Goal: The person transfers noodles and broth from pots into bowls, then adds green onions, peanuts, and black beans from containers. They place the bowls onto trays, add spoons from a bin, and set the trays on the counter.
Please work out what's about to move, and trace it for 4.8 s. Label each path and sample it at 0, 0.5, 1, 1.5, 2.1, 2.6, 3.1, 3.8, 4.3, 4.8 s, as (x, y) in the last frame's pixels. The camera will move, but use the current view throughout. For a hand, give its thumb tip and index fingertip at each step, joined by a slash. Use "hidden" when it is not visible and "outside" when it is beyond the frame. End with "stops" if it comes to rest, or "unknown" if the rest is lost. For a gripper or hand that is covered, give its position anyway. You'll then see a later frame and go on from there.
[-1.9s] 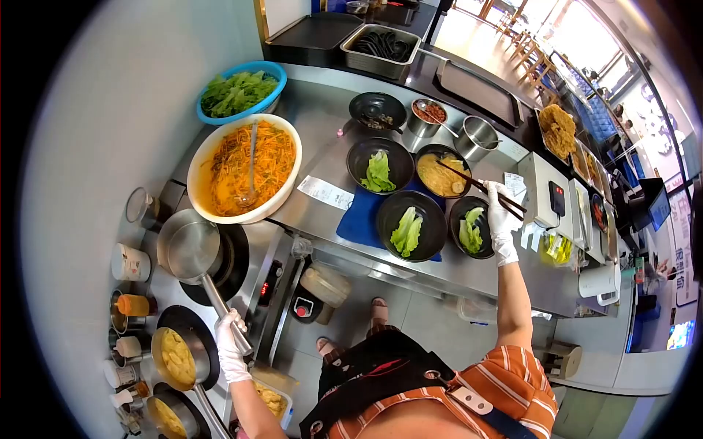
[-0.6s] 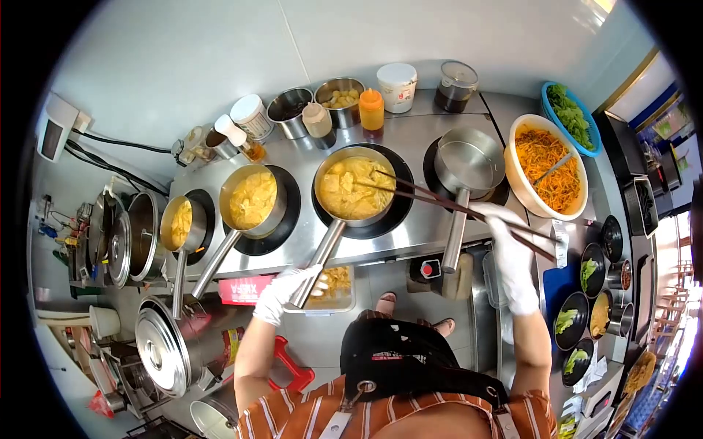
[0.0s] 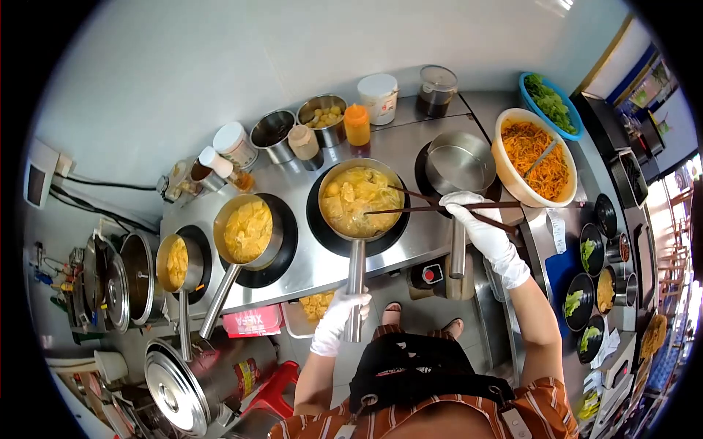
long dark wooden chopsticks: (442, 206) (574, 261) (607, 298) (614, 294) (618, 298) (615, 306) (647, 287) (645, 283) (641, 283) (642, 289)
steel saucepan with long handle: (361, 200) (462, 178) (578, 240) (602, 244) (599, 211) (597, 209) (603, 212) (609, 220) (604, 214) (602, 214)
left hand: (368, 298)/(366, 291) (432, 312)/(429, 300) (546, 330)/(540, 319) (581, 302)/(578, 296) (583, 263)/(579, 253) (580, 256)/(577, 244) (585, 257)/(584, 245) (598, 258)/(597, 254) (590, 256)/(588, 249) (586, 256)/(584, 244)
right hand: (449, 210)/(448, 207) (581, 283)/(584, 278) (618, 313)/(615, 309) (621, 310)/(619, 307) (624, 315)/(622, 313) (623, 319)/(622, 316) (650, 281)/(648, 281) (645, 279)/(646, 277) (642, 283)/(642, 281) (643, 289)/(641, 289)

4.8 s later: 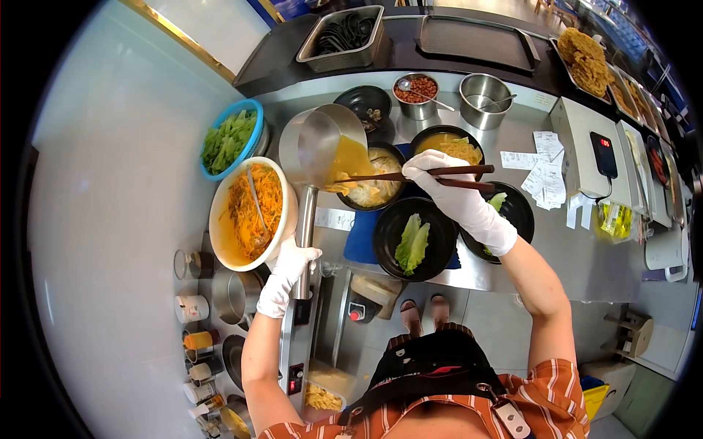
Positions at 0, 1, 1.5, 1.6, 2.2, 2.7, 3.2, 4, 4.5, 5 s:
long dark wooden chopsticks: (409, 176) (433, 179) (415, 165) (437, 168) (501, 172) (521, 189) (517, 191) (545, 184) (548, 185) (526, 200)
steel saucepan with long handle: (323, 148) (326, 144) (327, 143) (327, 145) (326, 140) (333, 131) (386, 121) (401, 112) (407, 110) (411, 112)
left hand: (319, 253)/(312, 240) (321, 249)/(316, 236) (314, 253)/(308, 237) (315, 251)/(307, 239) (313, 250)/(308, 238) (320, 246)/(315, 237) (368, 232)/(360, 220) (375, 217)/(363, 199) (383, 213)/(369, 194) (381, 214)/(368, 196)
right hand: (409, 174)/(410, 173) (432, 177)/(437, 178) (411, 164)/(413, 164) (436, 163)/(436, 164) (503, 161)/(500, 166) (523, 185)/(521, 190) (518, 192)/(517, 190) (545, 183)/(542, 185) (551, 187)/(548, 187) (524, 202)/(523, 201)

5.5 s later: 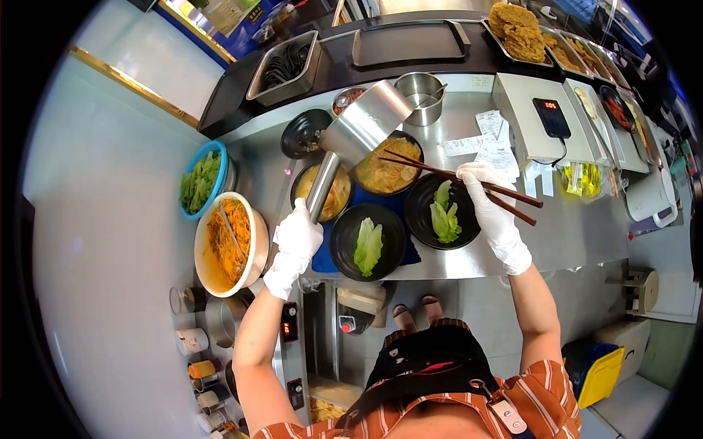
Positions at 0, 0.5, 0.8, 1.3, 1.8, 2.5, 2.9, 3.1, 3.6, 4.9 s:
long dark wooden chopsticks: (459, 177) (430, 170) (423, 174) (495, 261) outside outside outside outside outside (503, 251)
steel saucepan with long handle: (365, 123) (267, 180) (193, 313) (231, 405) (238, 395) stops
steel saucepan with long handle: outside outside outside outside outside outside outside outside (235, 428) (399, 213)
left hand: (313, 223)/(302, 206) (296, 299)/(289, 293) (258, 402)/(255, 392) (267, 436)/(268, 431) (270, 438)/(272, 435) outside outside outside outside (409, 352)/(401, 344)
right hand: (463, 178)/(461, 179) (436, 170)/(434, 171) (436, 181)/(429, 164) (423, 234)/(420, 206) outside outside outside outside outside (540, 246)/(532, 249)

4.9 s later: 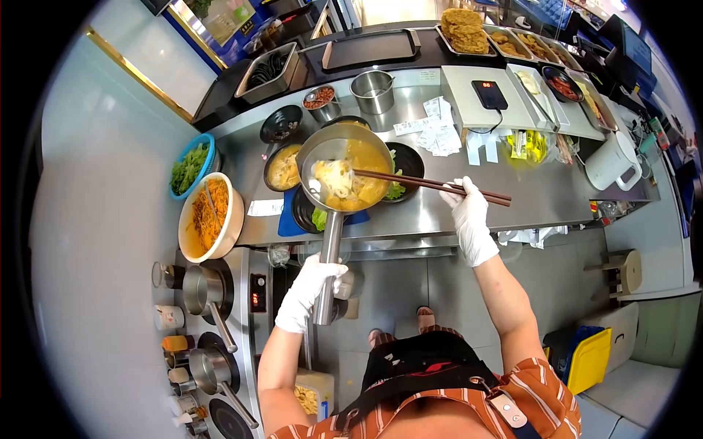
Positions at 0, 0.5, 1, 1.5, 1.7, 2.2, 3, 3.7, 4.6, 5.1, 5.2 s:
long dark wooden chopsticks: (431, 184) (462, 174) (480, 185) (464, 164) (439, 154) (424, 133) (420, 144) (419, 166) (444, 141) (455, 130) (449, 139)
steel saucepan with long handle: (345, 168) (349, 151) (349, 149) (350, 148) (349, 146) (348, 142) (344, 144) (348, 147) (349, 149) (356, 148) (360, 146)
left hand: (344, 269)/(338, 265) (346, 234)/(338, 229) (347, 229)/(340, 218) (343, 225)/(335, 218) (339, 224)/(324, 212) (341, 221)/(335, 213) (340, 224)/(335, 215) (329, 226)/(324, 214) (335, 218)/(318, 204) stops
right hand: (466, 177)/(459, 181) (493, 175)/(487, 175) (510, 186)/(504, 187) (471, 157)/(467, 159) (432, 153)/(432, 152) (429, 139)/(426, 132) (425, 153)/(424, 147) (421, 171)/(418, 167) (443, 148)/(441, 143) (459, 139)/(458, 132) (450, 147)/(449, 140)

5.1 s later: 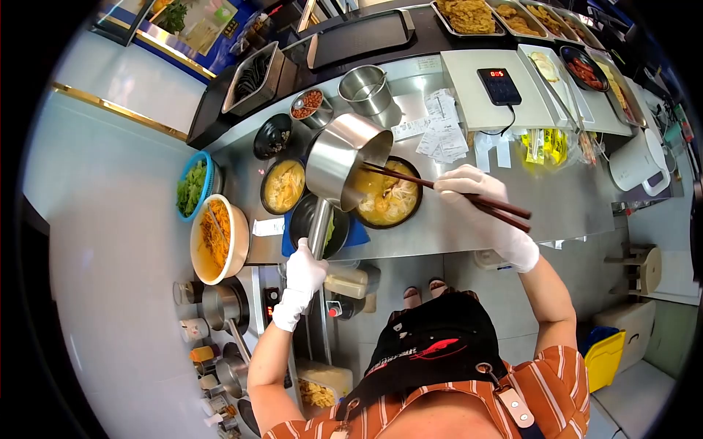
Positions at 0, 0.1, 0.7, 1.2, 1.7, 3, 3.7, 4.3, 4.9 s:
long dark wooden chopsticks: (442, 189) (435, 195) (462, 226) (406, 168) (229, 385) outside outside (270, 352) (351, 250)
steel saucepan with long handle: (348, 161) (353, 160) (356, 146) (225, 322) (248, 428) (250, 422) stops
steel saucepan with long handle: hidden hidden hidden outside outside outside (210, 416) (243, 322) (281, 247)
left hand: (319, 260)/(307, 242) (319, 260)/(308, 245) (317, 256)/(309, 241) (279, 407)/(279, 395) outside outside outside (280, 423)/(277, 413) (294, 356)/(290, 349)
right hand: (446, 201)/(445, 192) (436, 206)/(435, 197) (471, 239)/(471, 232) (483, 165)/(464, 153) (220, 378)/(222, 375) outside outside (283, 346)/(280, 346) (387, 246)/(380, 247)

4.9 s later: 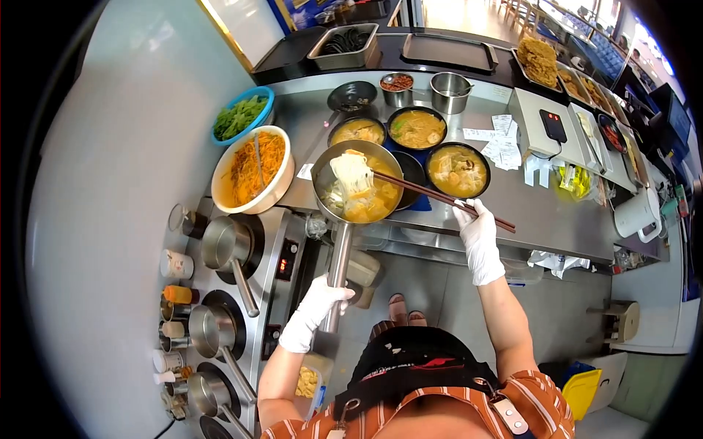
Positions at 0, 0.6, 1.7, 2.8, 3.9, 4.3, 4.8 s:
long dark wooden chopsticks: (442, 198) (464, 180) (467, 152) (426, 135) (435, 128) (435, 149) (451, 153)
steel saucepan with long handle: (357, 182) (339, 160) (337, 159) (351, 155) (343, 161) (346, 167) (345, 170)
left hand: (353, 293)/(347, 287) (321, 252)/(317, 243) (336, 245)/(327, 238) (368, 244)/(364, 237) (343, 247)/(339, 240) (344, 250)/(338, 243) (342, 253)/(336, 245)
right hand: (477, 200)/(470, 200) (499, 186)/(492, 186) (463, 154)/(465, 151) (427, 143)/(424, 135) (446, 134)/(443, 130) (441, 155)/(439, 151) (454, 159)/(453, 154)

